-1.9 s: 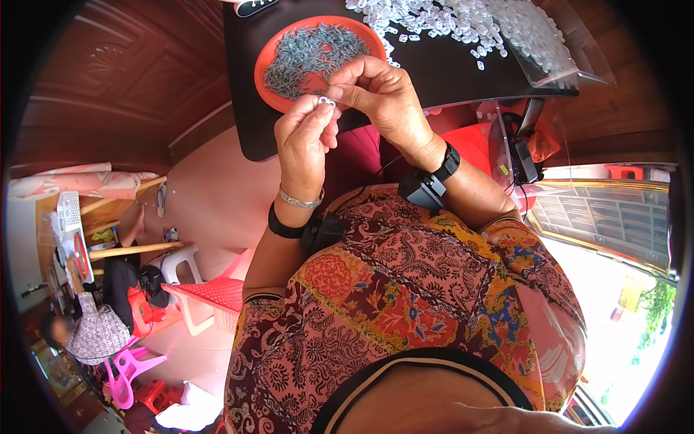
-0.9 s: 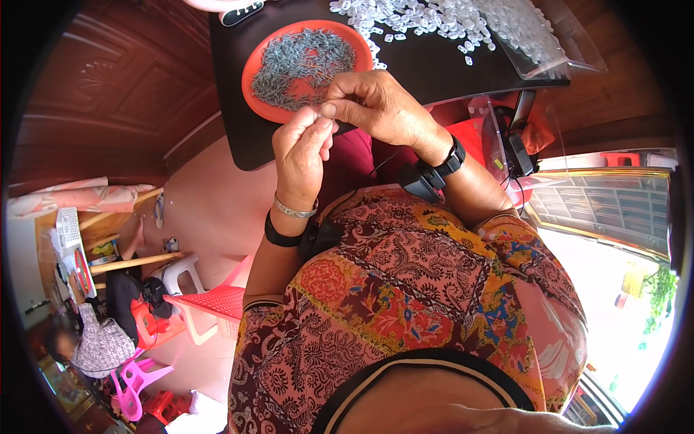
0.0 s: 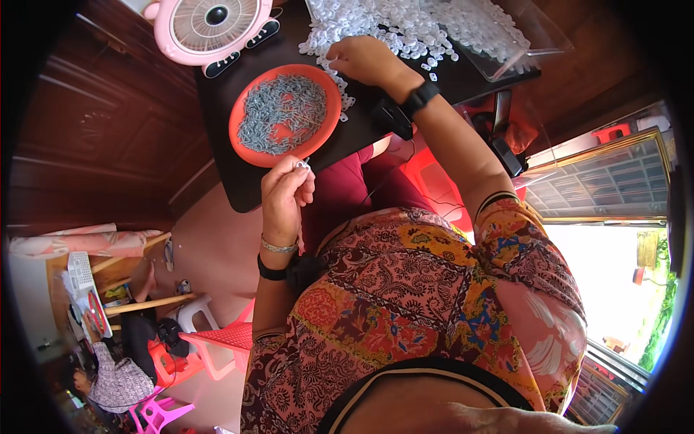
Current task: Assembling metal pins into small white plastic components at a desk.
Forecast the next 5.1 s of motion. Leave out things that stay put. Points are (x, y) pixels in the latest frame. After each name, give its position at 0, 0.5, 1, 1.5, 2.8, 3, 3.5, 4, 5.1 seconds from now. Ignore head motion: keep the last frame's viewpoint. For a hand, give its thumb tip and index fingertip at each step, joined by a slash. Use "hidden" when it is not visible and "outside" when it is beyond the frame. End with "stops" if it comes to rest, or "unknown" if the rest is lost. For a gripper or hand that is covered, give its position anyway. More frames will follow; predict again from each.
small white plastic component: (303, 166) (286, 189) (274, 202) (285, 208) (286, 230) (287, 228) (302, 224) (349, 208) (351, 191)
thin metal pin: (307, 159) (289, 181) (275, 195) (287, 201) (288, 222) (289, 220) (305, 218) (355, 202) (354, 185)
small white plastic component: hidden hidden hidden hidden hidden hidden (477, 131) (396, 166) (361, 180)
left hand: (299, 167)/(307, 181) (283, 191)/(292, 203) (268, 204)/(278, 213) (280, 209)/(290, 218) (280, 231)/(291, 240) (282, 230)/(292, 238) (299, 225)/(308, 235) (343, 209)/(354, 220) (339, 191)/(352, 205)
right hand: (332, 64)/(330, 58) (330, 63)/(330, 58) (387, 40)/(385, 35) (467, 64)/(463, 58) (486, 120)/(484, 111) (481, 126)/(477, 115) (483, 130)/(472, 120) (407, 170)/(397, 161) (367, 190)/(352, 172)

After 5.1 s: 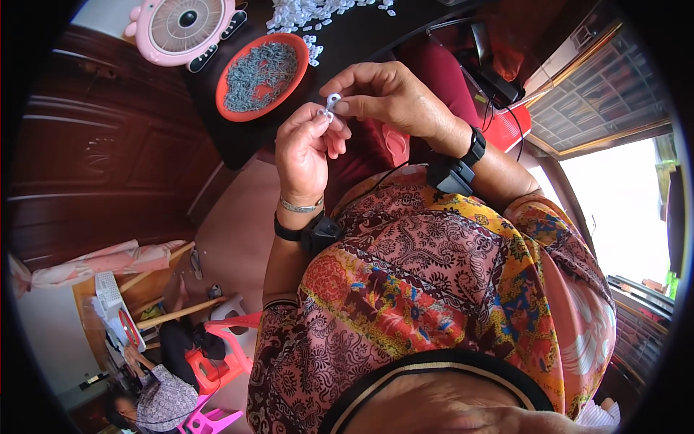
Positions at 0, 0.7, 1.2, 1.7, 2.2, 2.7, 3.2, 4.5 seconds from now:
small white plastic component: (327, 114) (275, 131) (284, 91) (248, 68) (244, 68) (247, 75) (251, 78) hidden
thin metal pin: (329, 107) hidden hidden (249, 62) (245, 62) (247, 70) (251, 74) hidden
small white plastic component: (333, 100) (273, 124) (282, 83) (248, 47) (244, 51) (246, 63) (246, 67) hidden
left hand: (315, 117)/(332, 128) (265, 134)/(280, 140) (272, 95)/(288, 102) (244, 70)/(258, 77) (242, 70)/(256, 75) (245, 76)/(255, 82) (251, 79)/(259, 82) (248, 80)/(265, 82)
right hand: (340, 107)/(324, 96) (281, 129)/(267, 120) (295, 85)/(286, 80) (248, 41)/(248, 51) (248, 46)/(243, 53) (252, 58)/(240, 62) (251, 63)/(241, 63) (268, 84)/(253, 74)

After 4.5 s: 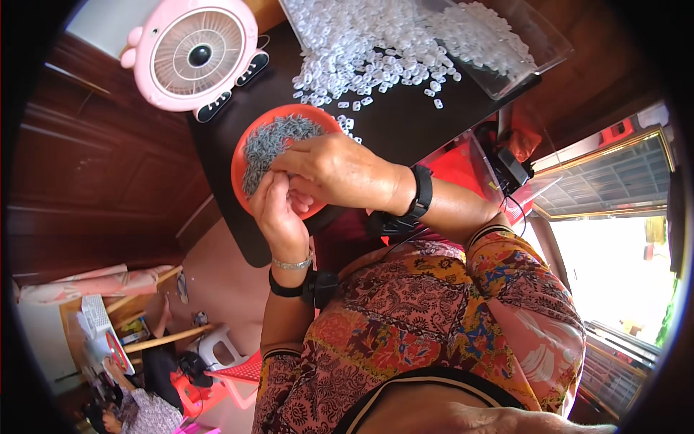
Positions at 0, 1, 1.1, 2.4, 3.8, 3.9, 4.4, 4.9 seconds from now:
small white plastic component: hidden hidden hidden (310, 190) (262, 196) (269, 191) (281, 189) (294, 190)
left hand: (275, 171)/(295, 177) (263, 181)/(287, 174) (264, 181)/(288, 175) (323, 183)/(324, 185) (259, 198)/(271, 206) (266, 195)/(278, 204) (275, 190)/(286, 199) (293, 189)/(300, 200)
right hand: (298, 181)/(283, 167) outside outside (312, 184)/(309, 181) (287, 154)/(283, 153) (286, 154)/(281, 152) (283, 163)/(278, 161) (286, 180)/(283, 177)

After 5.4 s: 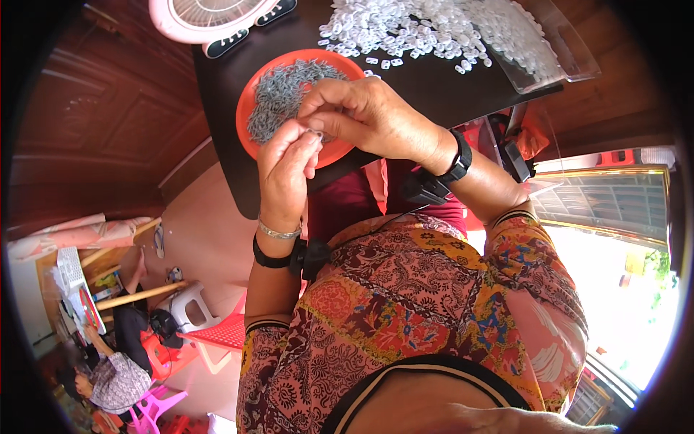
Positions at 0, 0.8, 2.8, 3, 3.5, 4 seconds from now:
small white plastic component: (317, 133) (298, 140) (305, 131) (368, 134) (363, 139) (363, 147)
thin metal pin: hidden (299, 132) (305, 123) (371, 126) (365, 133) hidden
small white plastic component: hidden hidden hidden (393, 83) (369, 125) (366, 136)
left hand: (311, 132)/(318, 143) (296, 140)/(302, 151) (310, 133)/(316, 141) (364, 133)/(367, 145) (355, 139)/(363, 150) (352, 144)/(360, 157)
right hand: (318, 122)/(314, 115) (348, 66)/(343, 58) (387, 38)/(380, 34) (408, 78)/(399, 75) (381, 127)/(370, 116) (373, 141)/(362, 129)

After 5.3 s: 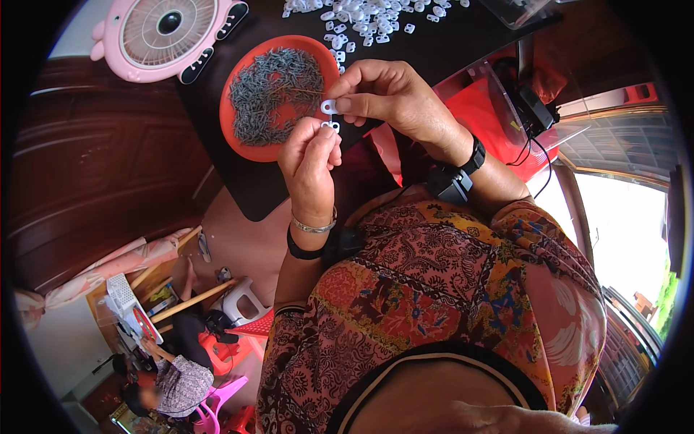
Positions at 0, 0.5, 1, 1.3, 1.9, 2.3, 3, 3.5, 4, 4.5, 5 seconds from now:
small white plastic component: (329, 106) (326, 118) (330, 120) (332, 118) (327, 118) (330, 121) (333, 125) hidden hidden hidden hidden
small white plastic component: (342, 98) (342, 98) (342, 98) (342, 98) (342, 98) (342, 98) (342, 98) (342, 98) (342, 98) (341, 99) (340, 118)
left hand: (327, 126)/(333, 143) (326, 127)/(333, 144) (321, 122)/(333, 140) (330, 123)/(339, 142) (322, 121)/(335, 140) (321, 121)/(335, 135) (316, 127)/(330, 149) (307, 135)/(326, 146) (291, 144)/(313, 145) (292, 147)/(313, 147) (300, 144)/(319, 147)
right hand: (341, 104)/(332, 99) (339, 117)/(329, 112) (343, 137)/(329, 120) (342, 126)/(331, 118) (341, 136)/(329, 115) (340, 140)/(326, 117) (336, 150)/(324, 120) (328, 152)/(320, 136) unknown

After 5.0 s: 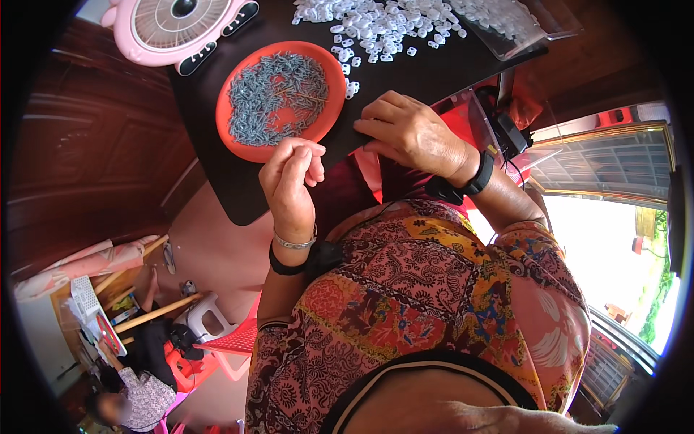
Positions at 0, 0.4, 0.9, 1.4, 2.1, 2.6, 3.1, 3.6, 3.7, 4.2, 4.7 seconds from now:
small white plastic component: (350, 124) (351, 140) (326, 146) (301, 165) (274, 171) (275, 170) (280, 166) (281, 166) (281, 165) (281, 165) (291, 153)
left hand: (302, 148)/(319, 152) (323, 146)/(336, 151) (321, 148)/(330, 156) (310, 163)/(315, 174) (288, 165)/(295, 175) (287, 166)/(295, 175) (287, 163)/(295, 172) (289, 165)/(297, 172) (286, 164)/(297, 169) (289, 163)/(297, 171) (297, 152)/(305, 160)
right hand: (373, 146)/(364, 127) (358, 132)/(348, 134) (338, 141)/(335, 144) (322, 141)/(322, 140) (284, 106)/(288, 100) (290, 109)/(290, 100) (294, 102)/(288, 99) (283, 117)/(284, 111) (279, 119)/(278, 111) (292, 101)/(287, 97) (301, 121)/(301, 125)

